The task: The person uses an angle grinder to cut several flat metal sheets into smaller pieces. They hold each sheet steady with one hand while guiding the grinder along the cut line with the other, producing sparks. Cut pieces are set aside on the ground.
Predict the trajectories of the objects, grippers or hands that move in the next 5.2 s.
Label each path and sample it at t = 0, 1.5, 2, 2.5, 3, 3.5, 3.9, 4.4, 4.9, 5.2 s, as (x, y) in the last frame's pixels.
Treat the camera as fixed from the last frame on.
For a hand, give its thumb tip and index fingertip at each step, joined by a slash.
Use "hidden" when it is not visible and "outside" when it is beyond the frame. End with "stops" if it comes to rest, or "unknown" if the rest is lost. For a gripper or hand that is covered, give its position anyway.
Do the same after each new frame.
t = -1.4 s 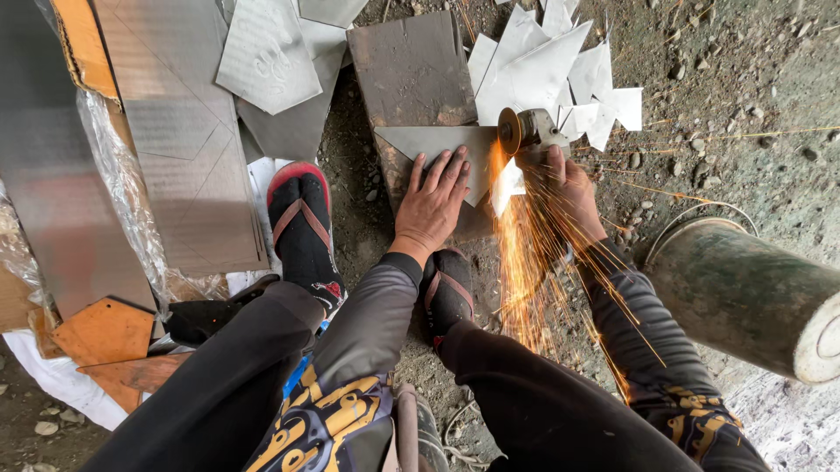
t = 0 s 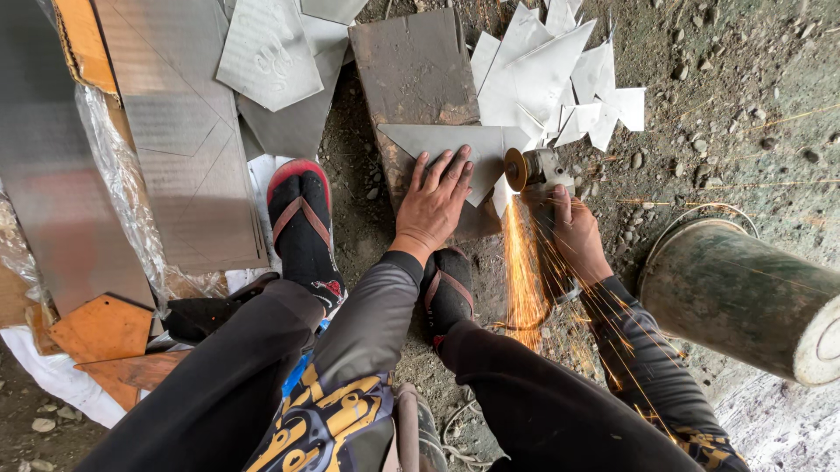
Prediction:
angle grinder: (543, 203) (540, 194) (541, 193) (538, 191) (539, 187) (538, 185) (540, 185) (540, 184) stops
right hand: (560, 187)/(550, 205) (557, 181)/(549, 201) (557, 179)/(549, 202) (557, 178)/(546, 196) (557, 174)/(547, 196) (557, 172)/(546, 191) (558, 170)/(547, 188) (560, 167)/(549, 188) (559, 162)/(547, 182) (559, 160)/(548, 181)

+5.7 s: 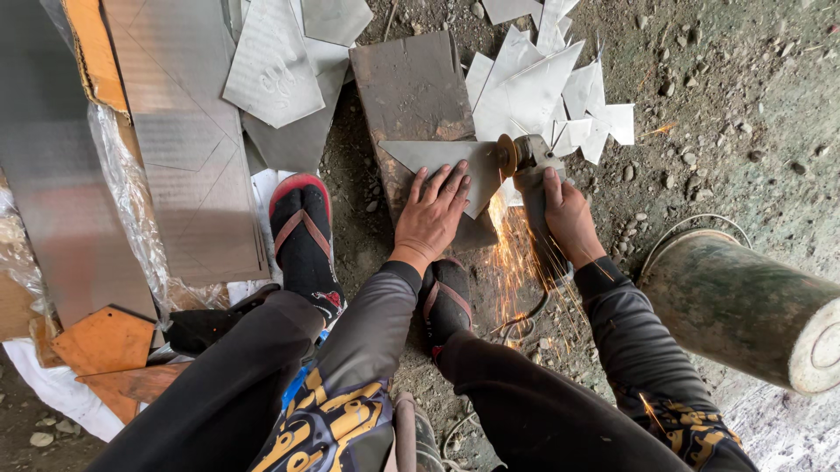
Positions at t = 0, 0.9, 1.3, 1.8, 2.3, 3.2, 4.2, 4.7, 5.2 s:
angle grinder: (534, 190) (544, 216) (550, 249) (547, 254) (533, 256) (527, 239) (527, 228) (528, 222) (529, 218)
left hand: (465, 204)/(467, 179) (459, 209)/(461, 179) (461, 205)/(462, 150) (464, 209)/(452, 157) (474, 199)/(479, 161) (476, 189)/(474, 154) stops
right hand: (550, 171)/(543, 192) (569, 194)/(546, 206) (577, 232)/(550, 246) (573, 237)/(551, 251) (555, 238)/(540, 250) (547, 223)/(535, 237) (544, 217)/(533, 230) (544, 209)/(534, 225) (543, 206)/(533, 218)

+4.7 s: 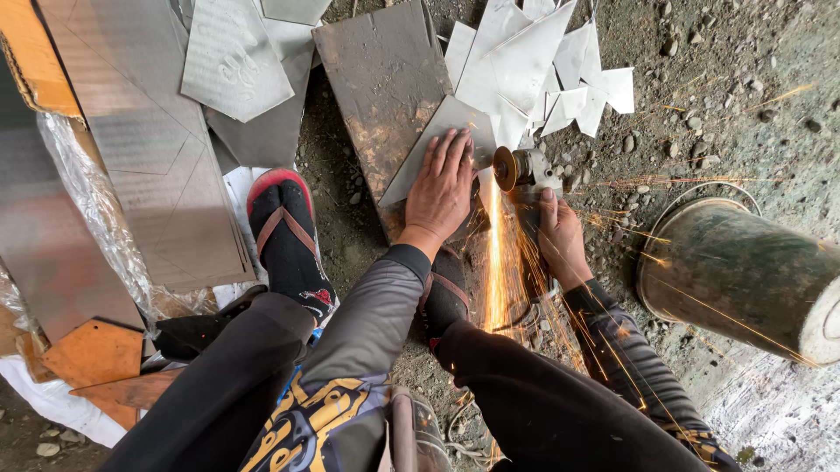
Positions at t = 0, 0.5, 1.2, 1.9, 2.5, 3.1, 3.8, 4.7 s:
angle grinder: (530, 205) (531, 201) (532, 198) (531, 196) (531, 190) (532, 186) (533, 183) (531, 177)
left hand: (476, 173)/(468, 137) (476, 172)/(466, 137) (465, 169)/(465, 165) stops
right hand: (548, 192)/(537, 207) (547, 188)/(536, 200) (548, 184)/(539, 206) (549, 181)/(541, 201) (549, 174)/(537, 189) (548, 172)/(536, 190) (549, 168)/(538, 188) (548, 160)/(535, 179)

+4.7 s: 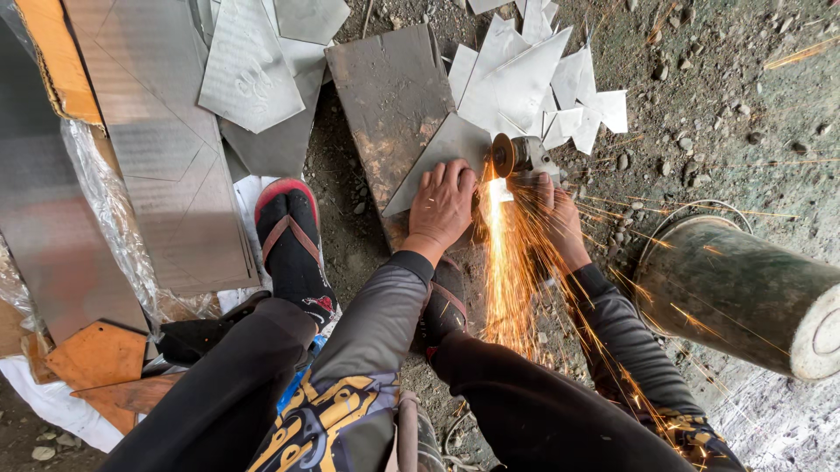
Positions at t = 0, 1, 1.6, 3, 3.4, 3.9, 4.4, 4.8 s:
small pointed metal sheet: (448, 152) (447, 151) (445, 151) (444, 152) (444, 150) (441, 151) (441, 151) (438, 137)
right hand: (543, 176)/(532, 194) (544, 175)/(534, 191) (541, 171)/(532, 188) (540, 168)/(530, 189) (538, 172)/(534, 189) (535, 166)/(533, 193) (534, 161)/(532, 189) (568, 190)/(531, 205)

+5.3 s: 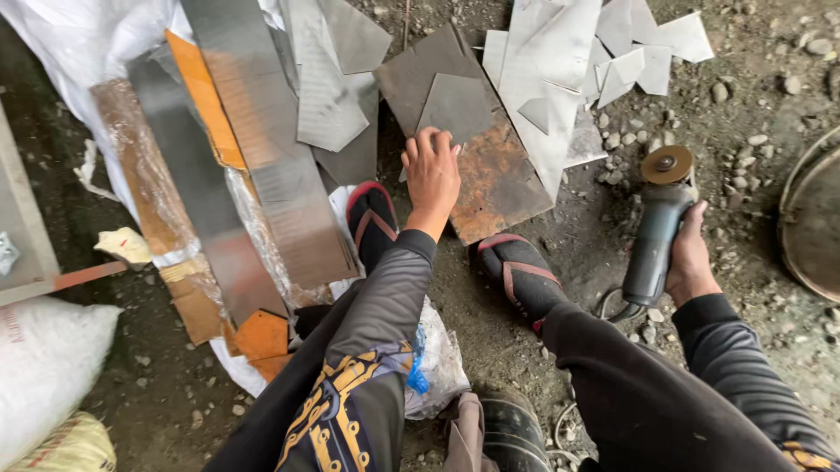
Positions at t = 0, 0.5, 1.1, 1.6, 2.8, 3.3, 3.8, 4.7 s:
angle grinder: (659, 223) (656, 245) (643, 261) (647, 275) (646, 277) (647, 275) (652, 272) (613, 286)
small pointed metal sheet: (450, 115) (454, 127) (414, 133) (340, 111) (333, 120) stops
large metal sheet with slits: (546, 79) (546, 79) (546, 79) (546, 79) (546, 79) (554, 116) (485, 148) (399, 203)
left hand: (459, 147)/(449, 139) (430, 177)/(433, 176) (398, 153)/(399, 151) (323, 100)/(299, 90) (526, 49)/(514, 44) (566, 38)/(561, 46) (423, 155)/(424, 152) (337, 236)/(340, 232)
right hand: (705, 201)/(651, 211) (702, 231)/(643, 230) (688, 248)/(632, 248) (691, 257)/(636, 261) (689, 257)/(636, 263) (690, 254)/(637, 260) (689, 247)/(641, 263) (657, 267)/(598, 276)

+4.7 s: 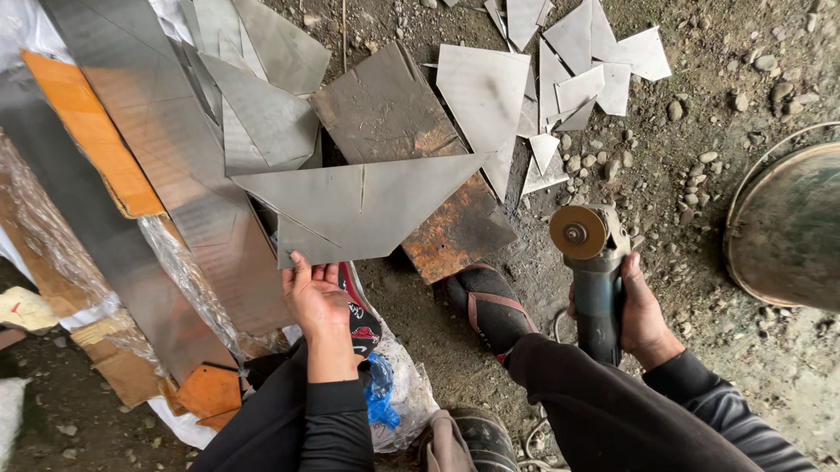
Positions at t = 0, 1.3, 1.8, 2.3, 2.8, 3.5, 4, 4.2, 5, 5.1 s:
angle grinder: (595, 278) (533, 203) (532, 199) (529, 204) (570, 209) (607, 249) (590, 251) (581, 248) (548, 224) (548, 221)
large metal sheet with slits: (361, 206) (355, 212) (357, 214) (357, 215) (399, 181) (467, 140) (465, 135) (464, 134) (455, 138) (456, 139)
left hand: (296, 255)/(299, 250) (288, 258)/(291, 252) (289, 260)/(294, 256) (291, 261)/(294, 255) (331, 220)/(332, 213) (410, 168)/(402, 188) (435, 173)/(374, 145) (435, 174)/(375, 148) (439, 183)/(381, 153) (443, 182)/(385, 153)
right hand: (638, 256)/(578, 268) (543, 178)/(536, 184) (542, 176)/(539, 185) (538, 178)/(539, 197) (594, 184)/(576, 201) (636, 230)/(611, 236) (607, 236)/(597, 237) (597, 232)/(588, 230) (554, 206)/(558, 208) (552, 203)/(556, 206)

